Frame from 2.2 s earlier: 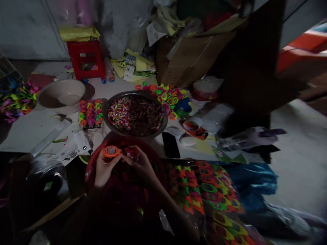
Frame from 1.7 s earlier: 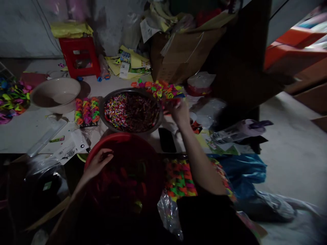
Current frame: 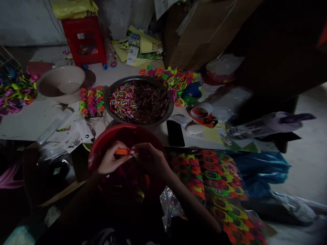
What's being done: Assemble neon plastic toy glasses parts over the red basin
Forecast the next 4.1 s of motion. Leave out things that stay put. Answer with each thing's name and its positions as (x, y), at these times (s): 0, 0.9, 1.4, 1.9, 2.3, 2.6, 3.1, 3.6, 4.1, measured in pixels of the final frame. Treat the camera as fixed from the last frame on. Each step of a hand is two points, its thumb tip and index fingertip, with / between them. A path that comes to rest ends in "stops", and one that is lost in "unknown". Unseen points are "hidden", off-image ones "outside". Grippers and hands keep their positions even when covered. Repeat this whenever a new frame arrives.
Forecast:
pink plastic toy watch: hidden hidden hidden hidden (132, 142) (129, 147) (126, 147) (124, 148) (127, 151)
left hand: (130, 155)/(127, 152) (124, 154)/(130, 148) (127, 163)/(131, 153) (131, 143)/(133, 139) (132, 144)/(130, 142) (132, 150)/(131, 147) (130, 149)/(130, 145) (128, 150)/(123, 149) (125, 150)/(128, 146)
right hand: (135, 155)/(134, 150) (138, 158)/(132, 156) (146, 164)/(141, 163) (179, 113)/(181, 111) (139, 145)/(138, 140) (136, 147)/(134, 142) (137, 147)/(132, 144) (135, 149)/(129, 146) (135, 155)/(130, 156)

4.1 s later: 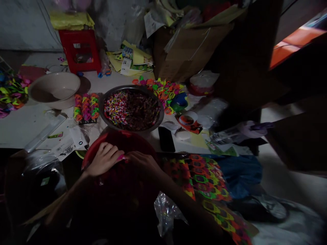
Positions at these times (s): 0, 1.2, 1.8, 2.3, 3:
pink plastic toy watch: (122, 158) hidden (122, 156) (118, 160) (115, 169)
orange plastic toy watch: hidden hidden (118, 144) (123, 154) (125, 166)
left hand: (120, 157)/(122, 153) (126, 153)/(128, 148) (119, 151)/(119, 146) (115, 156)/(122, 157) (114, 163)/(123, 172)
right hand: (129, 162)/(125, 162) (140, 153)/(138, 152) (134, 162)/(128, 155) (135, 157)/(130, 151) (135, 158)/(128, 158)

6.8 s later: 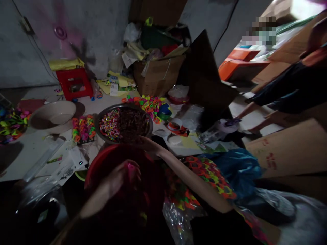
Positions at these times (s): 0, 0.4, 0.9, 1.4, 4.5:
pink plastic toy watch: (131, 167) (115, 161) (117, 166) (117, 161) (124, 155)
left hand: (129, 170)/(136, 168) (118, 162)/(118, 158) (121, 166)/(120, 162) (120, 166)/(120, 165) (123, 161)/(122, 152)
right hand: (131, 145)/(135, 145) (126, 163)/(125, 160) (127, 166)/(124, 162) (124, 165)/(121, 162) (133, 165)/(129, 161)

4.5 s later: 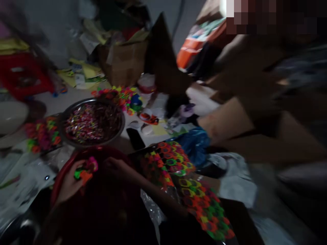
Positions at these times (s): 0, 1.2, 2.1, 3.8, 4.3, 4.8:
orange plastic toy watch: (85, 177) (90, 196) (97, 194) hidden hidden (76, 186)
pink plastic toy watch: (92, 164) (92, 176) (94, 181) hidden hidden hidden
green plastic toy watch: (78, 174) (80, 189) hidden hidden hidden hidden
left hand: (91, 172)/(90, 161) (87, 187)/(91, 175) (92, 189)/(91, 181) unknown
right hand: (105, 171)/(101, 167) (101, 171)/(99, 165) (105, 174)/(92, 171) unknown

